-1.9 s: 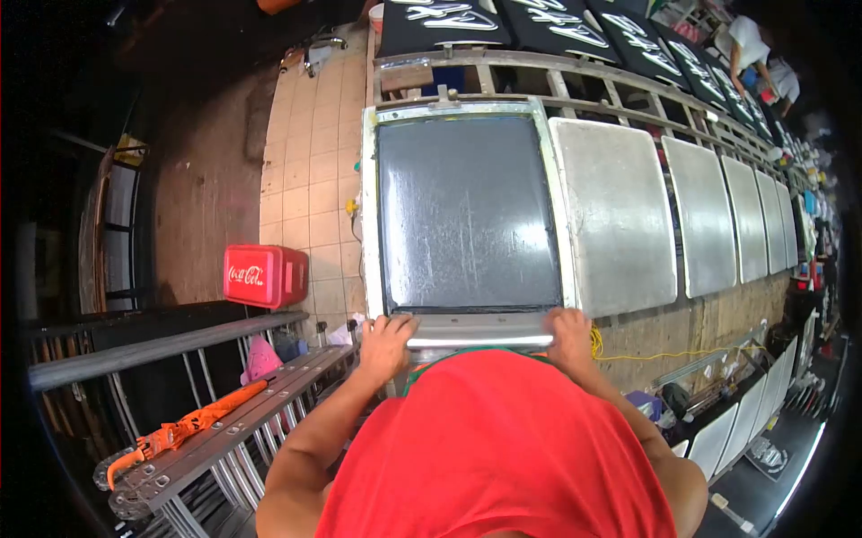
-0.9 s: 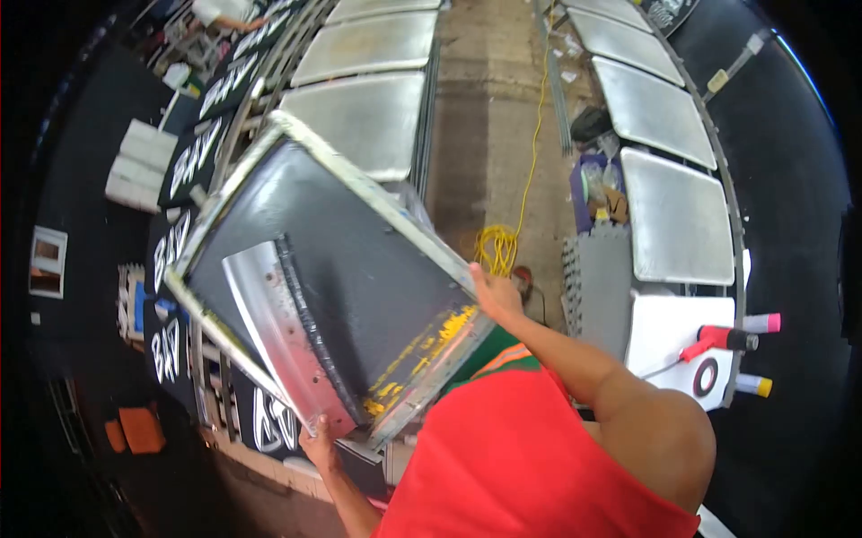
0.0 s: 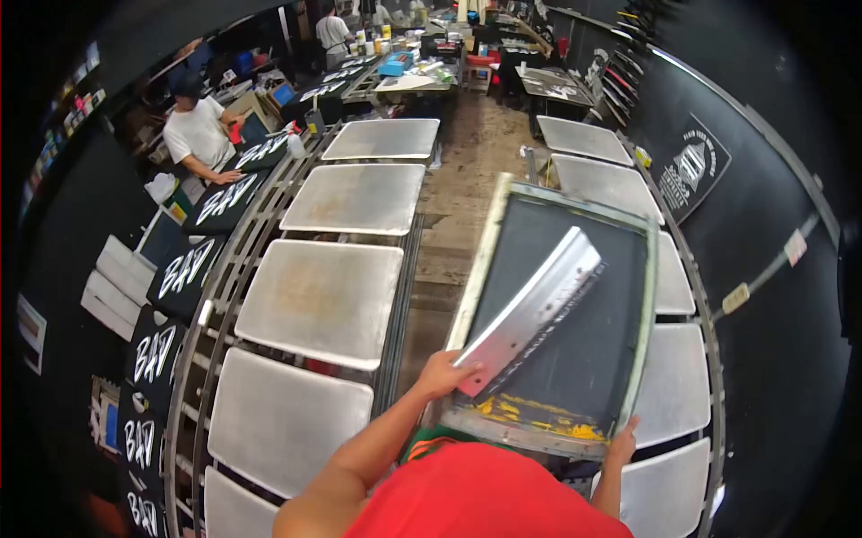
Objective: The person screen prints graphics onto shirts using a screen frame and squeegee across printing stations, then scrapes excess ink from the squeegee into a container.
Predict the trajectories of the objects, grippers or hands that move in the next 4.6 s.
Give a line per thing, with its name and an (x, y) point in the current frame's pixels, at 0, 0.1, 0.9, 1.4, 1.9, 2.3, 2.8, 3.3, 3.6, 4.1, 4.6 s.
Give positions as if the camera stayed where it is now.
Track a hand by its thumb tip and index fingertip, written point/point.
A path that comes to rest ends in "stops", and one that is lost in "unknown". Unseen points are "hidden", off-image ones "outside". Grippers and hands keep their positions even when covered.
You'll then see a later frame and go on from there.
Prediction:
metal screen printing frame: (559, 316) (576, 298) (515, 112) (477, 75) (409, 70) (363, 79) (329, 82) (309, 84) (311, 80) (313, 78) (310, 70)
aluminum squeegee: (532, 312) (551, 277) (499, 94) (459, 62) (403, 58) (353, 64) (315, 70) (295, 77) (296, 76) (297, 71) (295, 63)
left hand: (481, 364)/(474, 359) (501, 319)/(494, 317) (486, 113)/(481, 121) (451, 77)/(447, 84) (408, 67)/(405, 75) (355, 71)/(352, 80) (312, 79)/(309, 85) (287, 87)/(287, 92) (287, 87)/(287, 89) (286, 81)/(288, 83) (285, 72)/(287, 74)
right hand: (637, 412)/(617, 432) (646, 401)/(626, 423) (582, 139)/(584, 163) (534, 88)/(541, 105) (451, 53)/(461, 64) (408, 61)/(416, 69) (365, 65)/(374, 75) (334, 72)/(338, 83) (328, 75)/(336, 85) (319, 80)/(324, 91) (310, 76)/(312, 87)

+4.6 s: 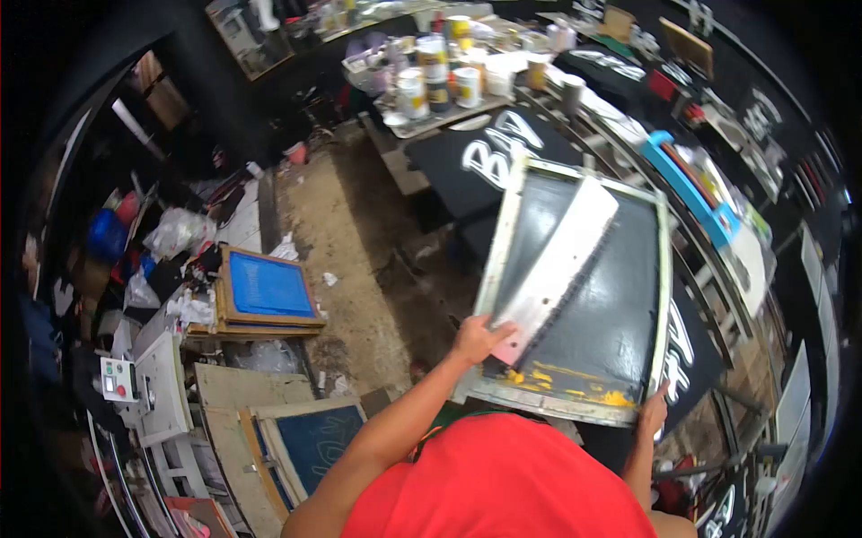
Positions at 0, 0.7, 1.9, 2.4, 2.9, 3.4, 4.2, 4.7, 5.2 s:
metal screen printing frame: (576, 285) (508, 192) (496, 166) (490, 168) (494, 158) stops
aluminum squeegee: (558, 272) (472, 142) (476, 128) (476, 133) (489, 113) (542, 124) (480, 151) (498, 127) (531, 120)
left hand: (514, 324)/(505, 321) (426, 163)/(427, 167) (444, 129)/(443, 134) (441, 132)/(441, 138) (462, 105)/(467, 103) (511, 101)/(523, 105) (503, 116)/(506, 124) (452, 127)/(472, 115) (504, 98)/(516, 100)
right hand: (669, 376)/(651, 399) (551, 267)/(536, 303) (479, 196)/(470, 215) (482, 203)/(478, 223) (527, 127)/(537, 113) (571, 148)/(574, 149) (445, 192)/(466, 193) (546, 141)/(544, 129) (560, 146)/(564, 142)

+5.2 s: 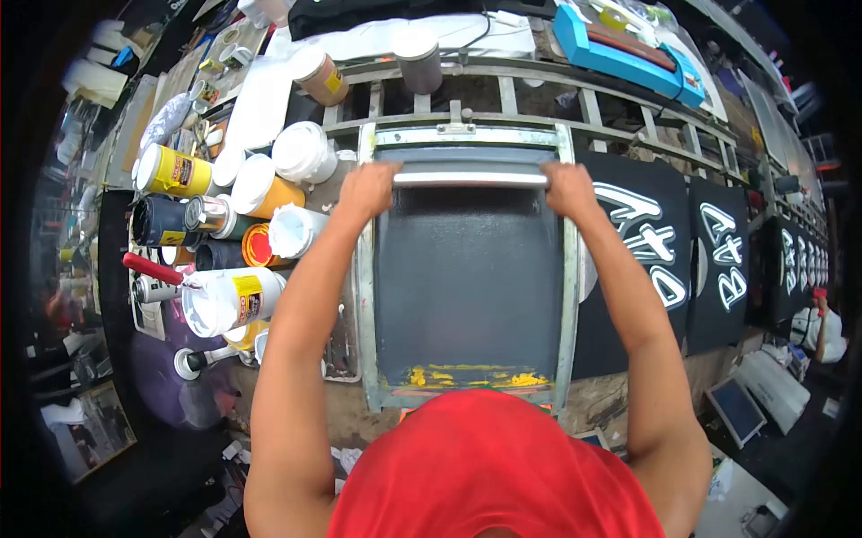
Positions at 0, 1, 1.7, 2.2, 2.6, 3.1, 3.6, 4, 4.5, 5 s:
aluminum squeegee: (470, 176) (471, 186) (467, 180) (469, 372) (466, 169) (471, 373) (471, 157) (468, 146) (468, 145) (472, 246)
left hand: (381, 180)/(398, 161) (384, 188)/(396, 168) (381, 188)/(392, 163) (387, 376)/(397, 347) (381, 176)/(391, 158) (391, 379)/(401, 354) (378, 163)/(383, 137) (378, 152)/(386, 119) (382, 150)/(394, 123) (384, 247)/(394, 231)
right hand: (554, 183)/(542, 165) (553, 188)/(541, 171) (549, 181)/(537, 164) (545, 372)/(542, 348) (547, 173)/(537, 157) (549, 376)/(542, 357) (562, 169)/(556, 154) (554, 157)/(551, 136) (554, 149)/(545, 136) (561, 249)/(551, 233)

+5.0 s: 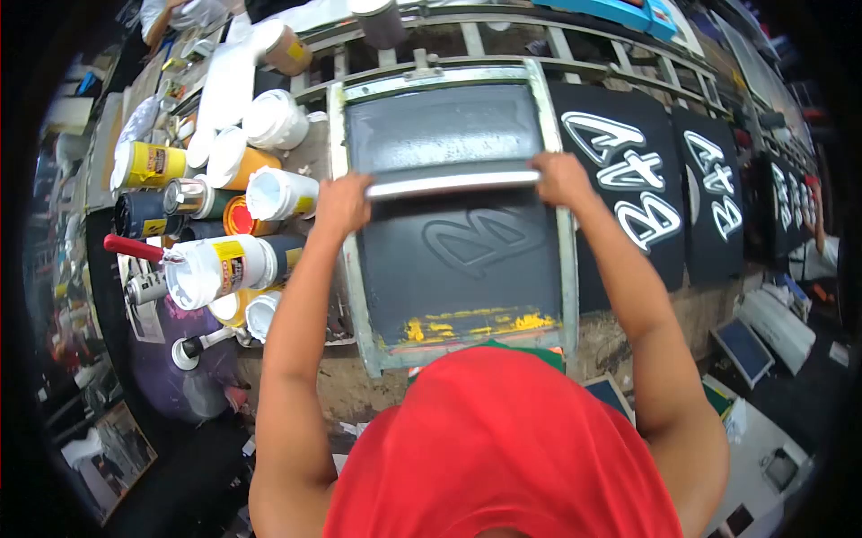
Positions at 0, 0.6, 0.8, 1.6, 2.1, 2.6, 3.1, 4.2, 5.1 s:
metal screen printing frame: (453, 213) (459, 214) (463, 214) (629, 204) (623, 204) (614, 197) stops
aluminum squeegee: (453, 182) (446, 276) (424, 242) (644, 222) (639, 213) (636, 214) (647, 155) (628, 117) (645, 170)
left hand: (363, 195)/(372, 178) (385, 328)/(376, 315) (385, 300)/(371, 291) (623, 274)/(597, 269) (620, 263)/(596, 258) (615, 262)/(592, 267) (599, 159)/(612, 136) (575, 115)/(578, 102) (592, 175)/(594, 152)
right hand: (545, 176)/(532, 162) (580, 291)/(587, 291) (577, 277)/(566, 292) (710, 262)/(692, 274) (703, 258)/(694, 264) (696, 245)/(697, 243) (689, 159)/(678, 145) (673, 127)/(662, 112) (688, 176)/(677, 159)

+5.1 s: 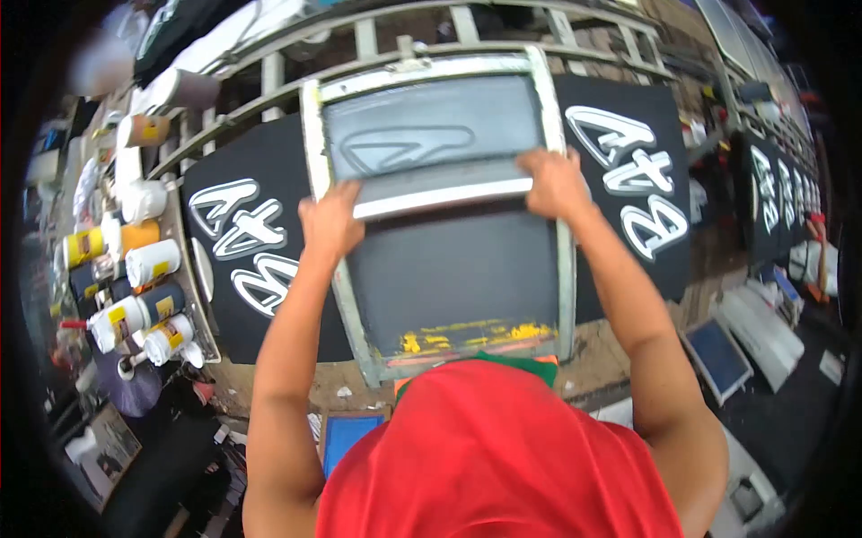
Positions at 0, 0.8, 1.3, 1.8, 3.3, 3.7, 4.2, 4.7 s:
metal screen printing frame: (444, 215) (444, 215) (444, 215) (444, 215) (444, 215) (449, 218) (450, 230) (626, 220)
aluminum squeegee: (442, 190) (438, 170) (448, 265) (428, 79) (466, 354) (437, 280) (404, 268) (633, 245)
left hand: (349, 216)/(356, 185) (340, 192)/(351, 166) (344, 282)/(352, 260) (331, 115)/(332, 78) (385, 370)/(391, 351) (386, 344)/(370, 328) (382, 339)/(369, 322) (600, 309)/(576, 297)
right hand: (541, 183)/(524, 159) (534, 164)/(520, 147) (555, 255)/(545, 235) (526, 85)/(521, 67) (547, 345)/(545, 329) (586, 296)/(577, 297) (598, 321)/(583, 324) (710, 293)/(689, 300)

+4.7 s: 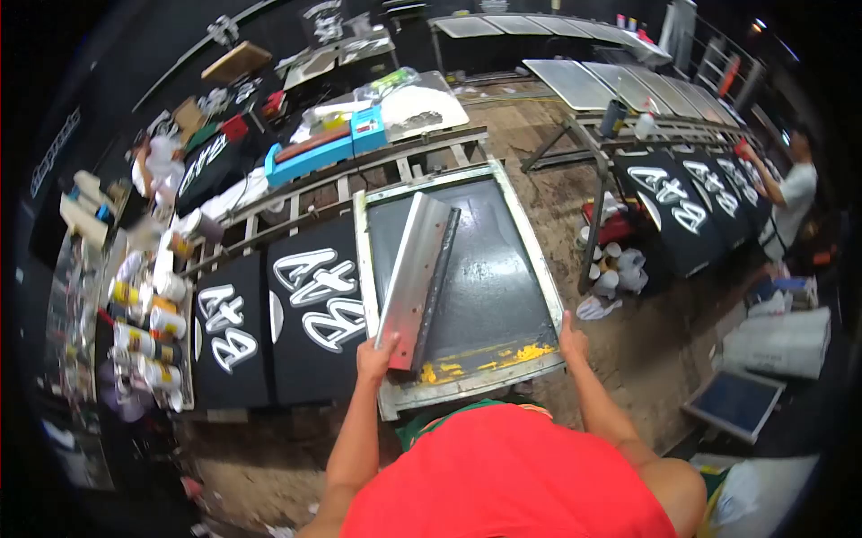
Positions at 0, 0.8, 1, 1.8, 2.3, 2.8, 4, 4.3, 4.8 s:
metal screen printing frame: (458, 282) (472, 275) (466, 273) (465, 259) stops
aluminum squeegee: (419, 282) (440, 268) (440, 267) (462, 222) (454, 217) (460, 237) (463, 238) (491, 327) (449, 206)
left hand: (397, 333)/(391, 335) (427, 309)/(416, 316) (427, 309)/(419, 318) (407, 237)/(408, 225) (397, 235)/(404, 225) (401, 254)/(408, 238) (405, 259)/(410, 241) (427, 353)/(430, 328) (395, 220)/(399, 210)
right hand: (566, 306)/(568, 332) (568, 291)/(568, 301) (563, 297)/(564, 304) (520, 209)/(506, 204) (509, 203)/(497, 198) (518, 226)/(505, 215) (520, 222)/(505, 216) (556, 312)/(537, 297) (501, 193)/(491, 188)

